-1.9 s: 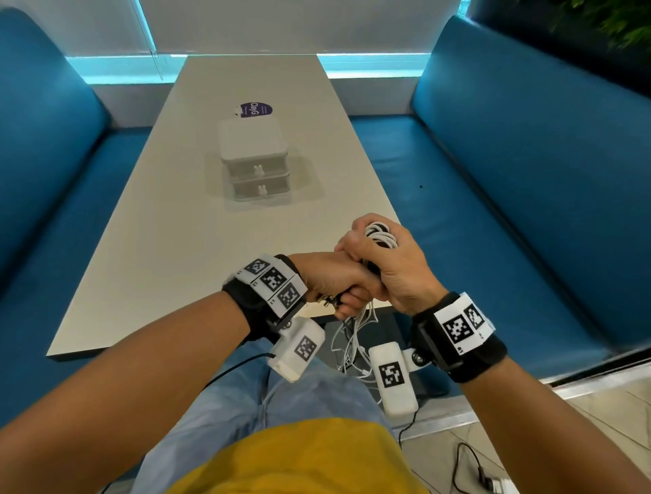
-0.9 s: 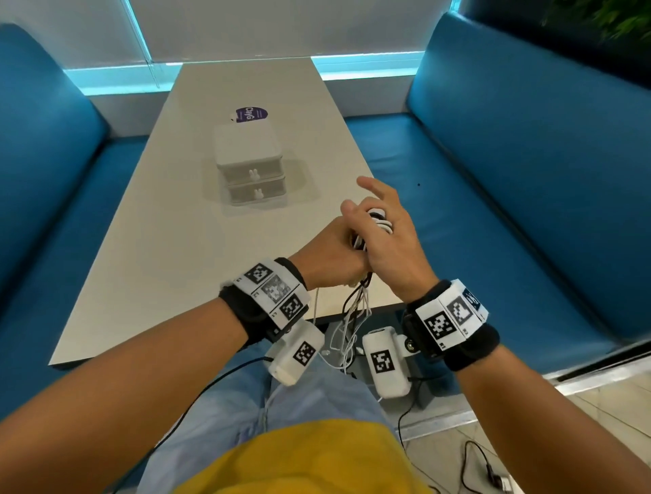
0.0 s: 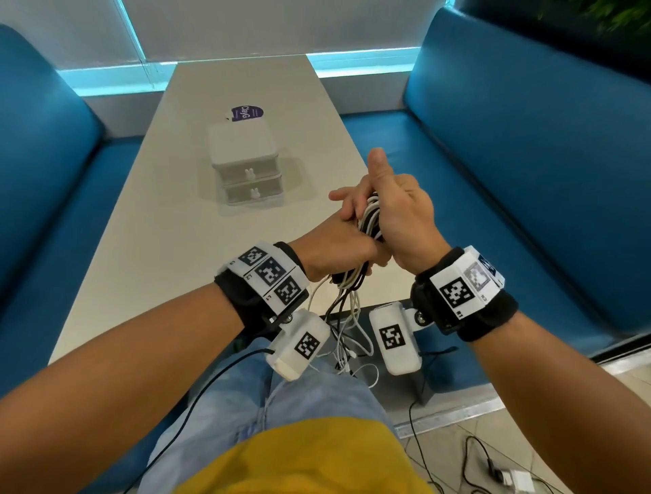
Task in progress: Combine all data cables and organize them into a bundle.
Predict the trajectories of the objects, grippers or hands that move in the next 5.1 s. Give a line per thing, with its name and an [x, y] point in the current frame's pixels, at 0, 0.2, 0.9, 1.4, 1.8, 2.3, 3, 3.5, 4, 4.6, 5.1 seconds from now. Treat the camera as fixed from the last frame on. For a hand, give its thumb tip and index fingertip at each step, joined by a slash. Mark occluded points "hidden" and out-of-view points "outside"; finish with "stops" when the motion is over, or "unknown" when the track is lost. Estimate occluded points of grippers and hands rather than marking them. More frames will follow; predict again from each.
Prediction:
bundle of black and white cables: [365, 230] [359, 234] [300, 215] [295, 206] [280, 214] [268, 217] [289, 238] [287, 242] [297, 226] [314, 240] [314, 265]
left hand: [379, 258]/[381, 251] [381, 256]/[379, 253] [299, 161]/[304, 192] [297, 156]/[296, 185] [279, 166]/[277, 194] [295, 196]/[282, 212] [306, 273]/[314, 257] [310, 254]/[309, 253] [328, 255]/[337, 230] [346, 261]/[332, 263] [358, 270]/[344, 266]
right hand: [372, 152]/[360, 216] [373, 155]/[350, 208] [303, 263]/[308, 277] [309, 252]/[301, 267] [298, 274]/[325, 277] [305, 235]/[303, 244] [292, 228]/[295, 233] [307, 239]/[323, 241] [312, 184]/[312, 218] [327, 177]/[295, 183] [319, 160]/[311, 175]

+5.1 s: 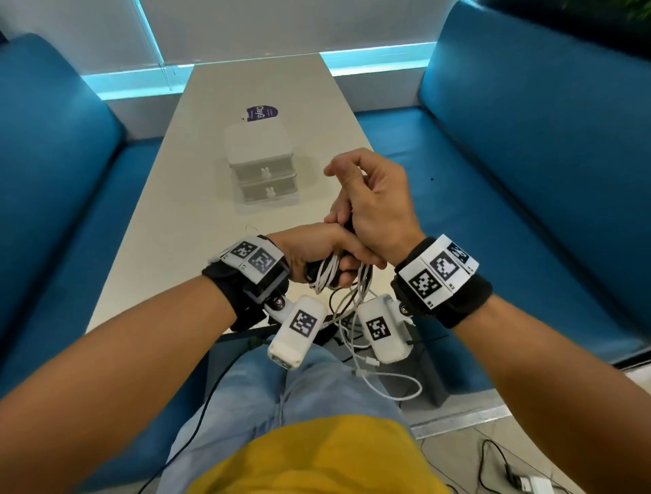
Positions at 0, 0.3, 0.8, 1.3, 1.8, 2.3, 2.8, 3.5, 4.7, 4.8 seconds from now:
bundle of black and white cables: [332, 263] [327, 267] [328, 262] [279, 215] [247, 207] [230, 193] [240, 250] [232, 258] [220, 254] [222, 250]
left hand: [375, 269]/[361, 265] [364, 270]/[367, 260] [365, 259]/[355, 266] [287, 174]/[284, 200] [253, 167]/[254, 190] [253, 179]/[247, 196] [255, 182]/[271, 241] [263, 275]/[261, 270] [240, 271]/[253, 267] [246, 266]/[261, 262]
right hand: [336, 159]/[329, 173] [321, 160]/[313, 176] [309, 150]/[305, 178] [284, 267]/[282, 203] [272, 251]/[281, 259] [264, 240]/[263, 227] [251, 241]/[245, 224] [307, 242]/[284, 210] [266, 241]/[280, 231] [261, 234]/[277, 230]

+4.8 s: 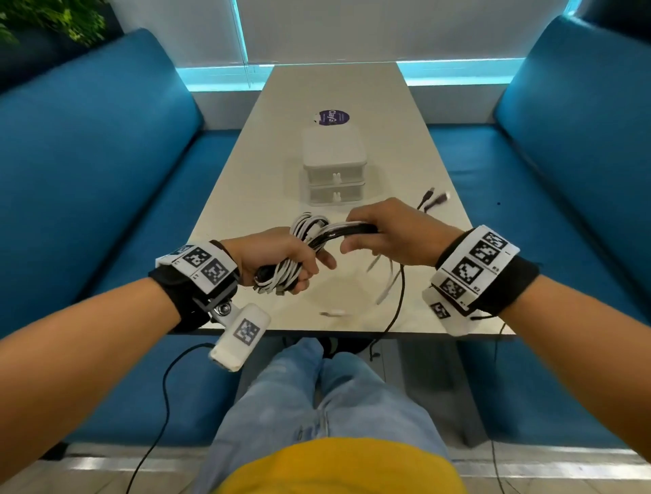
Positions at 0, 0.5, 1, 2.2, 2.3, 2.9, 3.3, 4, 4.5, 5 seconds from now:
bundle of black and white cables: [297, 251] [328, 231] [327, 236] [340, 278] [342, 278] [352, 273] [352, 257] [310, 207] [309, 208] [315, 254]
left hand: [317, 271]/[331, 268] [364, 248]/[357, 244] [360, 252]/[354, 247] [371, 285]/[370, 283] [374, 287]/[372, 286] [385, 278]/[396, 273] [384, 259]/[381, 269] [332, 188]/[331, 206] [328, 204]/[319, 222] [352, 220]/[338, 261]
right hand: [338, 242]/[351, 239] [357, 184]/[327, 204] [355, 196]/[336, 227] [328, 205]/[321, 230] [333, 195]/[332, 238] [342, 173]/[352, 228] [342, 168]/[339, 194] [325, 248]/[334, 262] [327, 254]/[343, 262] [328, 261]/[339, 232]

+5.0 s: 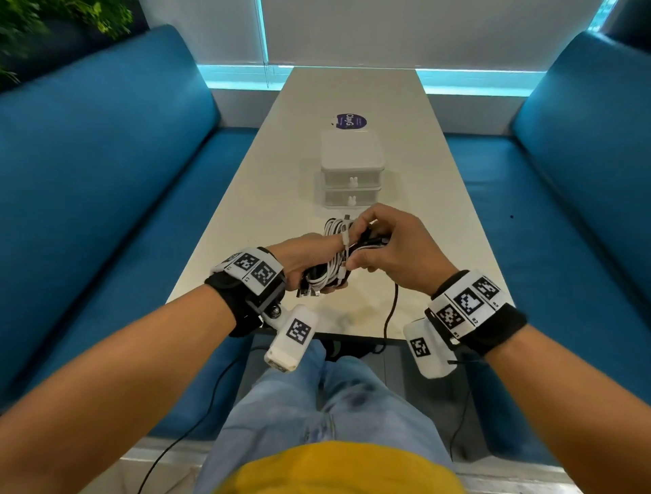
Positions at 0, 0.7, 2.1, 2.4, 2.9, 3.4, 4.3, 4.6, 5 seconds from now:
bundle of black and white cables: [332, 257] [341, 254] [359, 237] [364, 232] [363, 249] [346, 256] [310, 233] [318, 239] [324, 233]
left hand: [371, 225]/[353, 265] [378, 279]/[375, 270] [372, 264]/[381, 257] [377, 271]/[383, 261] [386, 282]/[395, 265] [362, 261]/[372, 254] [340, 213]/[332, 235] [356, 243]/[346, 243] [345, 237]/[351, 234]
right hand: [345, 264]/[357, 237] [354, 257]/[367, 234] [336, 214]/[370, 173] [333, 236]/[354, 200] [348, 231]/[355, 226] [327, 219]/[333, 199] [340, 208]/[336, 213] [340, 208]/[342, 211] [337, 194]/[333, 178]

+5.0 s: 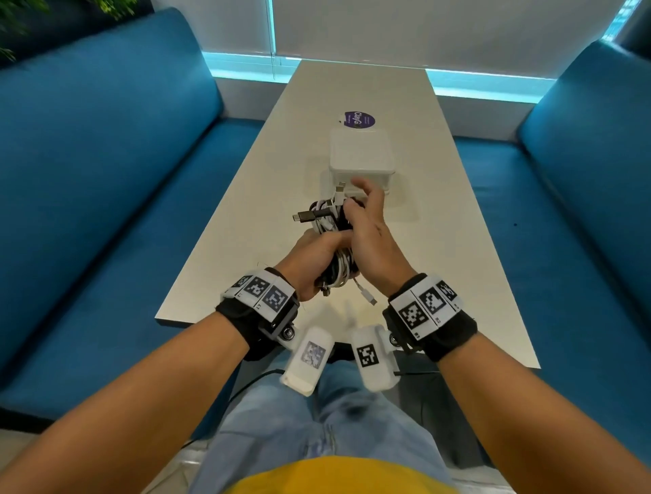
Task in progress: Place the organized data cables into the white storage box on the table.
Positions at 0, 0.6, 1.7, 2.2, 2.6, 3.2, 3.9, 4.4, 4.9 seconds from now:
bundle of black and white cables: [334, 239] [286, 224] [302, 227] [301, 225] [304, 227] [352, 268] [351, 281] [352, 269] [336, 255]
white storage box with drawers: [362, 160] [356, 160] [327, 201] [329, 199] [328, 196] stops
clear plastic drawer: [351, 200] [351, 200] [330, 256] [327, 269] [329, 281] [319, 275] stops
left hand: [355, 244]/[362, 242] [312, 227]/[310, 230] [316, 241]/[307, 226] [307, 237]/[305, 219] [307, 237]/[309, 220] [349, 262]/[350, 236] [344, 278]/[372, 222] [312, 240]/[330, 205] [313, 239]/[329, 204]
right hand: [351, 199]/[346, 182] [353, 183]/[354, 149] [330, 262]/[339, 269] [339, 275]/[341, 270] [331, 291]/[344, 304] [324, 277]/[322, 262] [330, 285]/[329, 277] [358, 287]/[366, 271] [339, 272]/[350, 261]

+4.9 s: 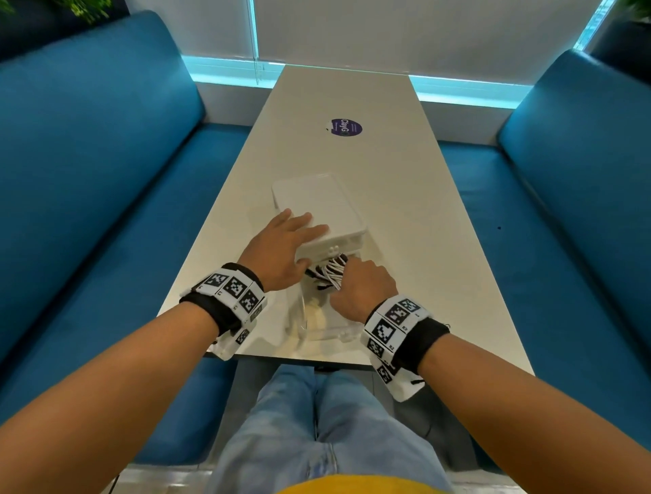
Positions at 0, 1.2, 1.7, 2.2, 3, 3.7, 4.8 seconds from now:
bundle of black and white cables: [333, 273] [328, 283] [337, 284] [334, 286] [345, 286] [336, 281] [330, 261]
clear plastic drawer: [325, 308] [325, 308] [325, 308] [325, 308] [325, 308] [335, 302] [343, 275]
left hand: [308, 256]/[324, 220] [332, 276]/[323, 220] [351, 269]/[324, 223] [331, 275]/[324, 218] [340, 280]/[325, 222] [333, 282]/[323, 224] [305, 268]/[320, 223]
right hand: [336, 290]/[346, 278] [334, 306]/[341, 273] [346, 270]/[360, 289] [354, 272]/[355, 268] [391, 281]/[360, 252] [352, 327]/[332, 276] [354, 259]/[349, 220]

